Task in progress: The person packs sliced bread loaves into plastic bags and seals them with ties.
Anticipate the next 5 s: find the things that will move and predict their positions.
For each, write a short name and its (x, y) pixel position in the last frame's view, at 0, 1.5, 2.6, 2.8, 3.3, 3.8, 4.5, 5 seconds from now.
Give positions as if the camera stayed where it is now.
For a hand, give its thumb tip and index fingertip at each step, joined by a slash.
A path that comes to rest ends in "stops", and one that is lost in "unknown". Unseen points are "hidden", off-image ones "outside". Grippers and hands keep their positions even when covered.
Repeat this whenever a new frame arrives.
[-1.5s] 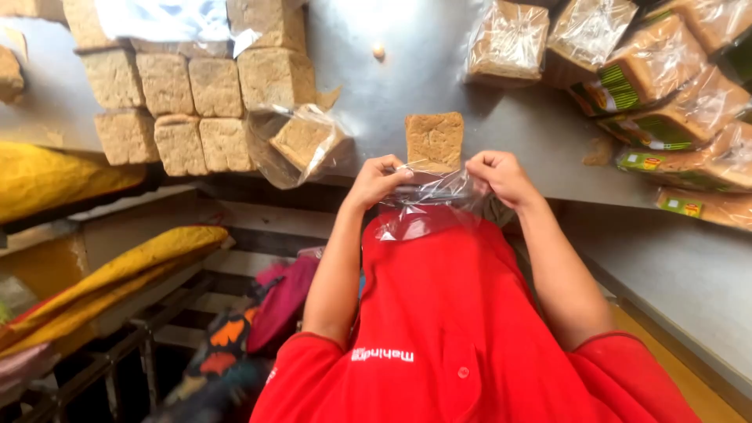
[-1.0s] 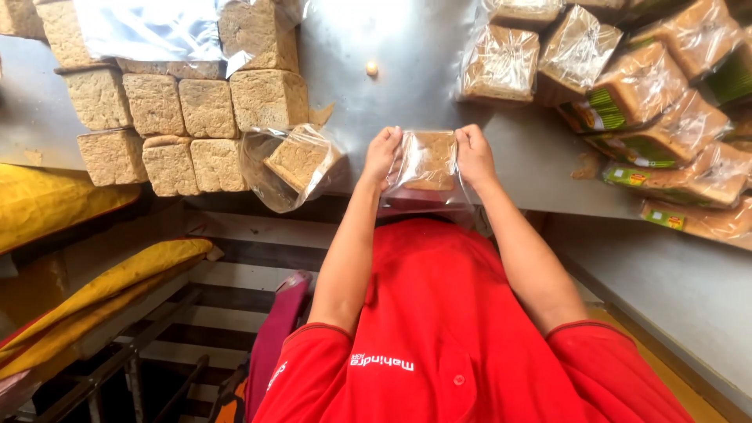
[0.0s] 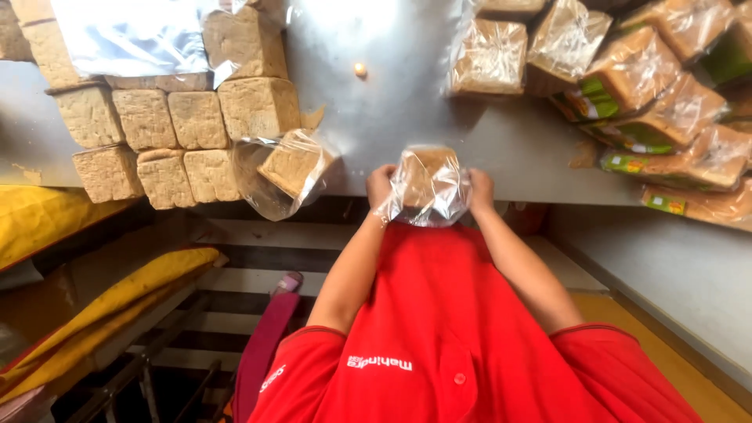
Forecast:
sliced bread loaf: (429, 180) (415, 167) (419, 170) (419, 170) (422, 166) (420, 169) (417, 182) (417, 182)
clear plastic bag: (429, 188) (415, 160) (422, 164) (424, 170) (422, 164) (423, 166) stops
left hand: (405, 168)/(398, 165) (384, 142)/(389, 125) (372, 162)/(360, 120) (372, 135)/(364, 94) (367, 164)/(375, 147) (403, 187)/(388, 152) (372, 190)/(346, 149) (393, 181)/(402, 165)
right hand: (466, 174)/(466, 172) (443, 176)/(452, 147) (479, 172)/(483, 152) (474, 185)/(460, 177) (477, 148)/(454, 149) (460, 131)/(437, 134) (474, 164)/(472, 124) (477, 179)/(463, 179)

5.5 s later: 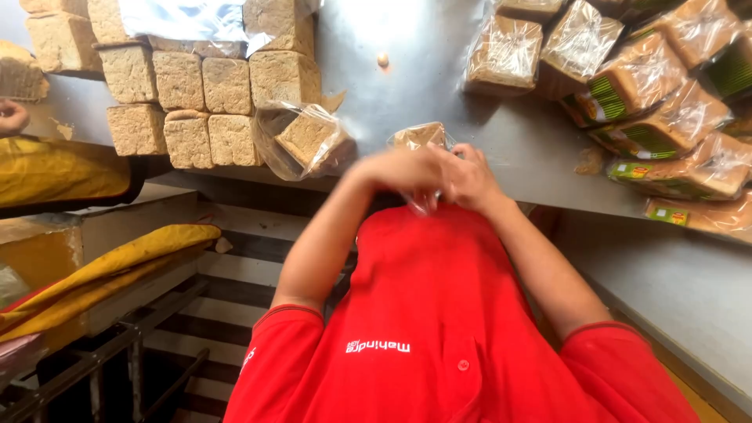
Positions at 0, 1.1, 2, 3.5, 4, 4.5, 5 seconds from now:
sliced bread loaf: (421, 147) (427, 152) (412, 112) (427, 134) (538, 142) (470, 140) (434, 133)
clear plastic bag: (421, 150) (428, 153) (413, 110) (429, 138) (534, 143) (471, 142) (439, 137)
left hand: (438, 190)/(449, 193) (434, 184)/(437, 166) (389, 74)/(395, 80) (405, 107)/(417, 121) (442, 147)/(441, 138) (480, 177)/(472, 146) (368, 71)/(374, 69)
right hand: (447, 172)/(431, 158) (442, 187)/(435, 165) (405, 70)/(409, 76) (465, 153)/(463, 158) (556, 152)/(598, 146) (518, 148)/(472, 151) (485, 134)/(440, 123)

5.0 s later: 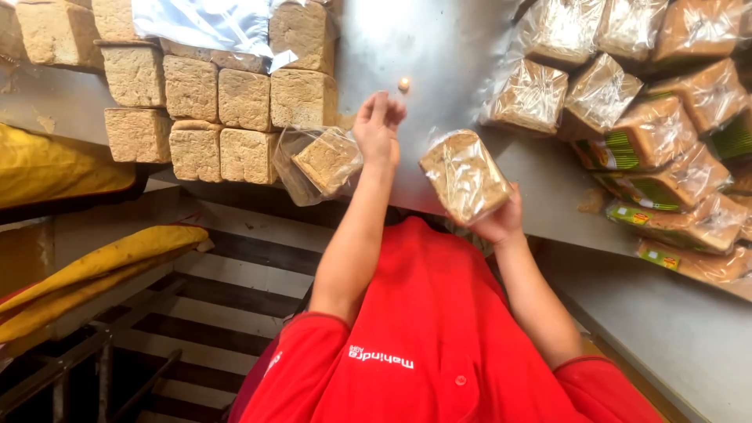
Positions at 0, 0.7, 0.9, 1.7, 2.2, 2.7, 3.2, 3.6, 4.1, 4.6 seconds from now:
sliced bread loaf: (465, 177) (451, 128) (448, 125) (467, 159) (454, 196) (450, 160) (444, 124) (458, 165) (502, 187) (567, 143)
clear plastic bag: (465, 176) (449, 126) (446, 123) (467, 159) (454, 195) (449, 158) (443, 121) (458, 165) (502, 187) (567, 144)
left hand: (396, 98)/(402, 96) (418, 101)/(417, 96) (415, 97)/(419, 98) (442, 121)/(446, 125) (413, 174)/(434, 136) (412, 103)/(415, 103) (411, 96)/(419, 93) (443, 123)/(447, 127) (474, 157)/(462, 148) (370, 176)/(339, 140)
right hand: (515, 182)/(465, 160) (486, 126)/(449, 118) (482, 119)/(448, 113) (516, 144)/(475, 132) (497, 186)/(458, 172) (488, 155)/(447, 144) (474, 115)/(443, 112) (491, 151)/(458, 145) (537, 197)/(501, 183) (598, 159)/(555, 136)

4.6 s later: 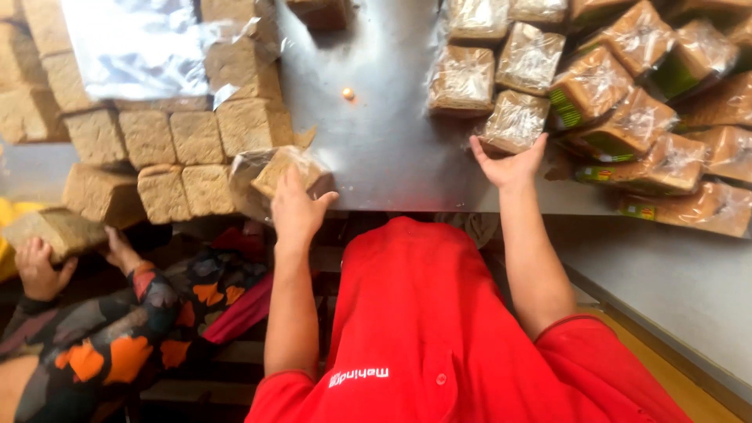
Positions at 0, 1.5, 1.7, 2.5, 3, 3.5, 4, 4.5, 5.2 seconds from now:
bread loaf in clear bag: (283, 176) (363, 162) (363, 162) (367, 161) (369, 161) (383, 181) (376, 156) stops
left hand: (331, 190)/(294, 162) (306, 167)/(312, 153) (317, 170)/(327, 163) (355, 170)/(353, 164) (373, 213)/(387, 182) (366, 151)/(369, 152) (355, 114)/(359, 120) (351, 114)/(355, 123) (369, 132)/(355, 136)
right hand: (548, 131)/(505, 119) (412, 150)/(402, 143) (409, 159)/(400, 159) (384, 193)/(362, 191) (398, 177)/(373, 172) (376, 154)/(374, 156) (367, 110)/(368, 117) (364, 111)/(365, 118) (380, 124)/(397, 121)

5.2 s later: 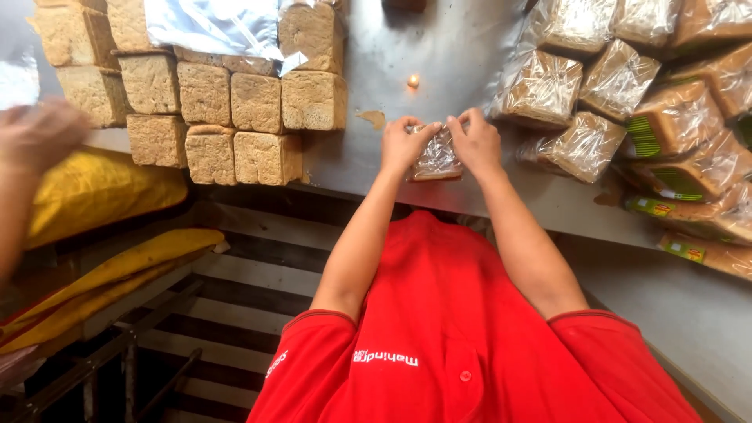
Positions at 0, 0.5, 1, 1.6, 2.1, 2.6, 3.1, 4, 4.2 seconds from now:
bread loaf in clear bag: (436, 153) (462, 176) (465, 138) (453, 128) (472, 176) (458, 194) (449, 133) (468, 174) (485, 185)
left hand: (436, 126)/(418, 127) (429, 167)/(426, 159) (420, 105)/(425, 102) (418, 99)/(424, 106) (422, 130)/(425, 127) (421, 134)/(423, 131) (422, 105)/(428, 102) (450, 133)/(457, 138) (428, 140)/(455, 141)
right hand: (450, 119)/(466, 119) (498, 168)/(458, 161) (505, 140)/(460, 135) (487, 123)/(444, 125) (544, 159)/(488, 132) (493, 174)/(451, 165) (474, 123)/(443, 120) (493, 146)/(454, 144) (522, 181)/(486, 171)

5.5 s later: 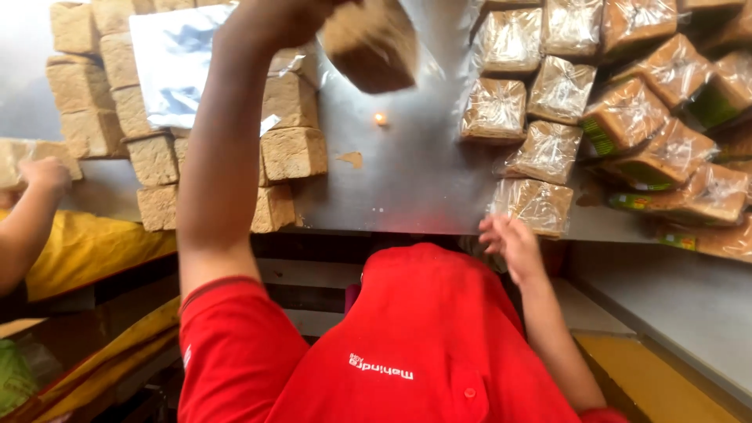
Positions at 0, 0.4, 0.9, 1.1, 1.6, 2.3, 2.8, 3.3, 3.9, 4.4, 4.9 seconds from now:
bread loaf in clear bag: (369, 45) (403, 209) (401, 197) (396, 187) (400, 190) (411, 194) (400, 195) (412, 190) (416, 179) (408, 196) (408, 177)
left hand: (350, 16)/(363, 22) (380, 161)/(394, 173) (377, 180)/(372, 171) (376, 194)/(344, 175) (364, 204)/(336, 187) (412, 180)/(420, 165) (374, 184)/(391, 173) (407, 200)/(414, 180) (425, 192)/(414, 185) (380, 143)/(388, 145) (394, 138)/(399, 145)
right hand: (500, 222)/(491, 219) (445, 182)/(438, 150) (403, 227)/(399, 220) (409, 201)/(406, 198) (415, 130)/(433, 109) (449, 193)/(440, 190) (426, 214)/(408, 208) (445, 199)/(422, 191) (421, 204)/(419, 194) (410, 162)/(410, 168) (410, 138)/(410, 142)

